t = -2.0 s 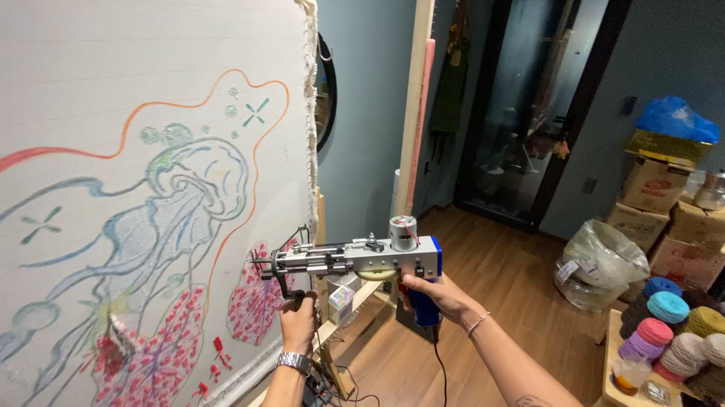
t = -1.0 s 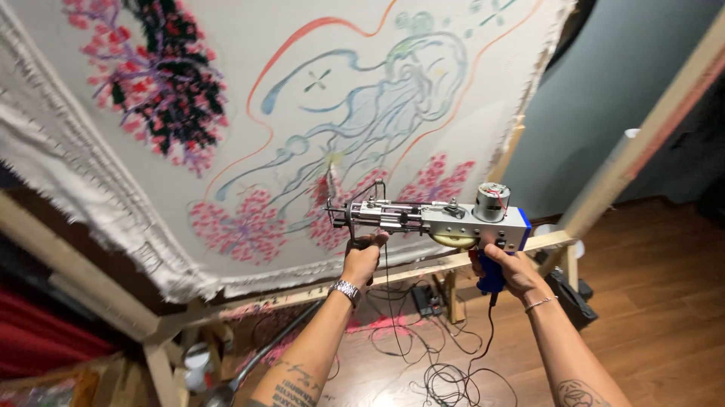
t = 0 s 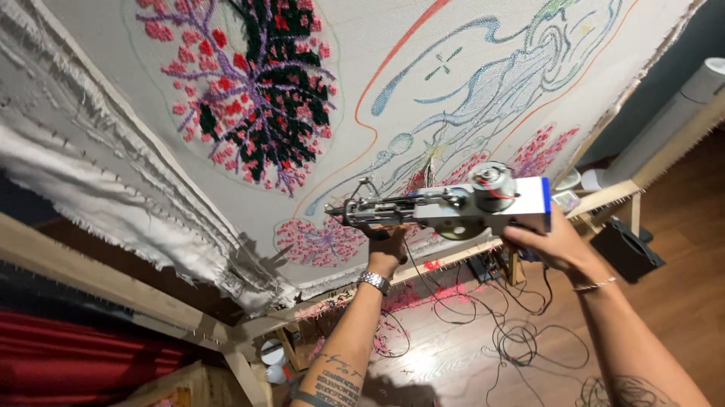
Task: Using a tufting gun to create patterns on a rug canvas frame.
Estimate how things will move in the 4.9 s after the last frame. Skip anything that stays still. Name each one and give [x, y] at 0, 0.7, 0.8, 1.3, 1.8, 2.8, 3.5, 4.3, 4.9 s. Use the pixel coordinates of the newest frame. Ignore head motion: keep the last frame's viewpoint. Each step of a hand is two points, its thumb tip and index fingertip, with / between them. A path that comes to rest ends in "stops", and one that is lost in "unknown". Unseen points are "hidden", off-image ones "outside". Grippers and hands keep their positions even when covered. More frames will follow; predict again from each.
silver and blue tufting gun: [459, 209] [421, 194] [429, 196] [399, 183] [394, 176] [392, 172] [382, 167] [337, 172] [333, 178]
left hand: [407, 224]/[407, 231] [364, 205]/[359, 215] [366, 201]/[364, 209] [339, 183]/[343, 183] [340, 167]/[345, 167] [346, 160]/[349, 160] [345, 158]/[344, 155] [310, 151]/[309, 149] [299, 148]/[297, 148]
right hand: [507, 233]/[507, 208] [446, 235]/[452, 230] [465, 241]/[465, 236] [412, 226]/[412, 221] [393, 221]/[390, 212] [378, 212]/[379, 205] [370, 212]/[374, 206] [324, 218]/[330, 215] [310, 220]/[312, 213]

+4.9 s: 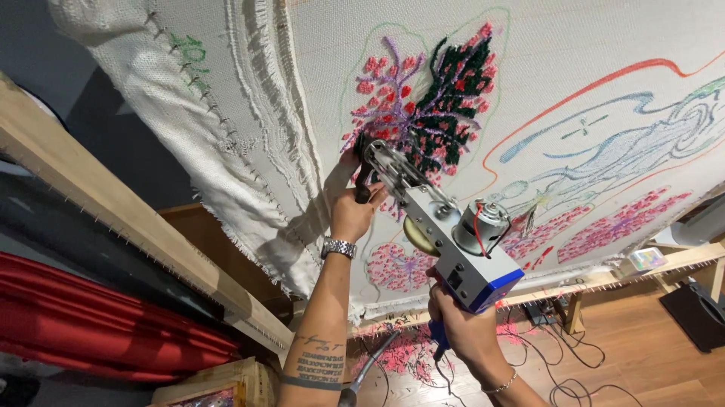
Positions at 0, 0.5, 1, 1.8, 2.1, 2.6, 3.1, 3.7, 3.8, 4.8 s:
silver and blue tufting gun: [442, 231] [444, 228] [507, 238] [490, 242] [478, 236] [449, 229] [426, 238] [432, 235] [431, 235] [472, 241]
left hand: [387, 191]/[379, 189] [386, 191]/[380, 188] [434, 213]/[437, 216] [433, 226]/[436, 228] [427, 224]/[428, 227] [408, 216]/[405, 212] [375, 204]/[371, 206] [377, 197]/[372, 200] [379, 199]/[374, 201] [417, 224]/[420, 227]
right hand: [435, 290]/[431, 278] [443, 293]/[446, 285] [511, 302]/[501, 279] [499, 306]/[496, 291] [486, 299]/[477, 280] [453, 295]/[453, 279] [419, 300]/[416, 283] [424, 298]/[426, 292] [426, 299]/[428, 287] [478, 308]/[472, 289]

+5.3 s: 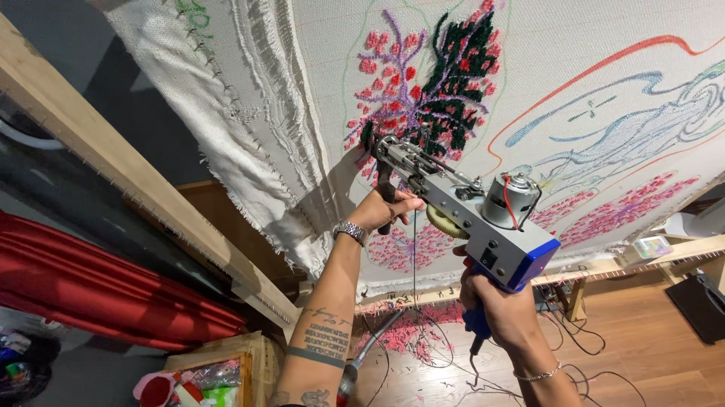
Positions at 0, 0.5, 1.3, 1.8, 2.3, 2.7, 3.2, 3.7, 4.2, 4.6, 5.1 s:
silver and blue tufting gun: [467, 216] [427, 217] [447, 213] [503, 222] [481, 219] [464, 214] [442, 214] [440, 213] [496, 224] [520, 227] [544, 237]
left hand: [418, 202]/[420, 206] [384, 179]/[379, 186] [395, 179]/[394, 182] [435, 199]/[437, 206] [428, 205]/[432, 208] [415, 192]/[416, 194] [369, 176]/[349, 184] [367, 171]/[348, 178] [426, 193]/[420, 195] [430, 202]/[430, 187] [380, 126]/[369, 125]
right hand: [470, 277]/[464, 258] [425, 270]/[432, 252] [445, 277]/[445, 264] [508, 289]/[499, 269] [487, 283]/[475, 256] [465, 275]/[461, 254] [424, 267]/[415, 251] [422, 271]/[414, 254] [494, 293]/[479, 267] [520, 297]/[509, 270] [541, 307]/[531, 276]

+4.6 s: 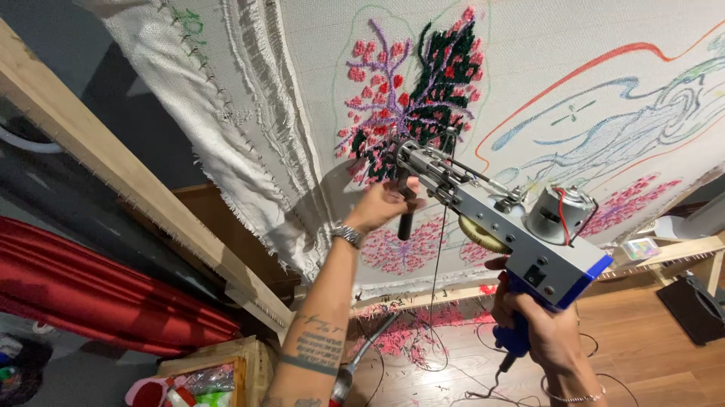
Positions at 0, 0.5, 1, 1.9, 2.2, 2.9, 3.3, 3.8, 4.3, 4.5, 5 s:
silver and blue tufting gun: [506, 228] [529, 238] [498, 234] [459, 212] [459, 214] [459, 218] [459, 220] [449, 220] [447, 225] stops
left hand: [419, 204]/[420, 190] [370, 131]/[359, 130] [356, 145]/[355, 137] [357, 146]/[357, 116] [356, 147]/[359, 117] [355, 149]/[359, 116] stops
right hand: [507, 298]/[496, 271] [527, 307]/[518, 276] [504, 305]/[496, 278] [465, 278]/[462, 262] [464, 280]/[461, 263] [464, 284]/[456, 261] [462, 287]/[458, 265] [462, 291]/[458, 268] [460, 294]/[456, 270] [458, 292]/[455, 271] [457, 293]/[453, 280]

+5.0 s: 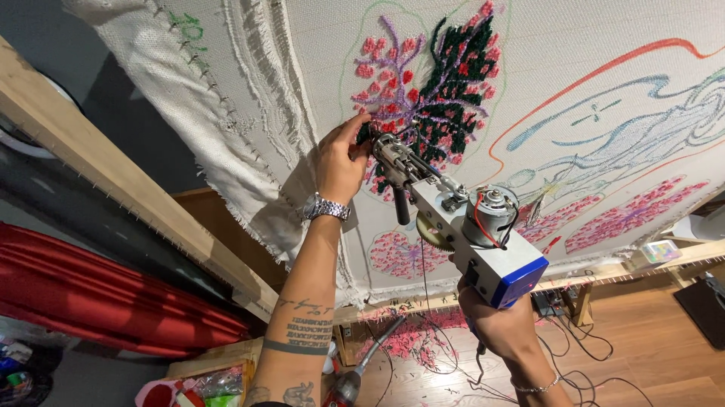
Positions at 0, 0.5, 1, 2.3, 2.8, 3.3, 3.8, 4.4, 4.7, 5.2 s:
silver and blue tufting gun: [453, 224] [438, 217] [428, 214] [480, 222] [504, 225] [482, 221] [457, 219] [444, 217] [453, 217] [481, 218]
left hand: [364, 152]/[366, 113] [386, 182]/[382, 185] [360, 179]/[344, 200] [422, 199]/[416, 189] [435, 206]/[441, 206] [430, 212]/[433, 214] [418, 204]/[408, 207] [401, 191]/[394, 186] [403, 187]/[396, 181] [423, 198]/[414, 196]
right hand: [466, 294]/[462, 281] [441, 277]/[444, 271] [428, 275]/[434, 259] [486, 299]/[488, 283] [507, 303]/[507, 285] [487, 293]/[486, 274] [465, 281]/[467, 258] [438, 283]/[439, 267] [447, 287]/[452, 272] [486, 291]/[485, 274]

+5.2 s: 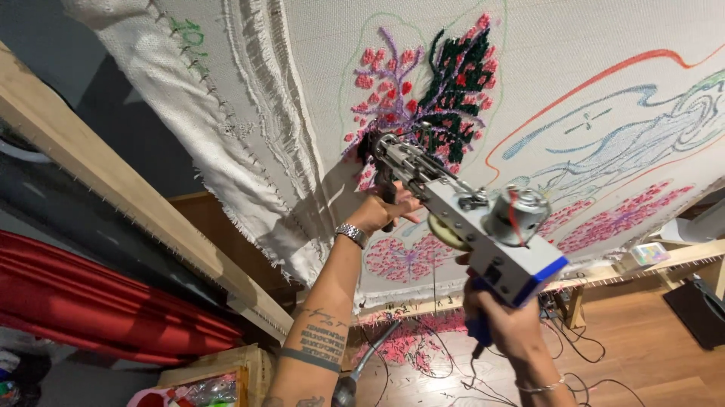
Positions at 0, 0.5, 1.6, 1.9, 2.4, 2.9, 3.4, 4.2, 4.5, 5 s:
silver and blue tufting gun: [470, 222] [501, 229] [478, 221] [467, 214] [450, 217] [452, 218] [498, 224] [492, 225] [485, 220] [443, 211]
left hand: [415, 203]/[405, 201] [436, 209]/[438, 213] [425, 214]/[419, 220] [423, 205]/[418, 207] [404, 194]/[399, 202] [404, 192]/[402, 196] [436, 203]/[439, 205] [433, 212]/[433, 213] [434, 210]/[430, 208] [400, 190]/[401, 188]
right hand: [477, 293]/[475, 277] [504, 304]/[493, 276] [487, 289]/[477, 267] [474, 283]/[470, 263] [449, 283]/[447, 264] [451, 284]/[451, 264] [504, 300]/[499, 271] [501, 300]/[493, 276] [491, 296]/[485, 273] [446, 271]/[445, 254]

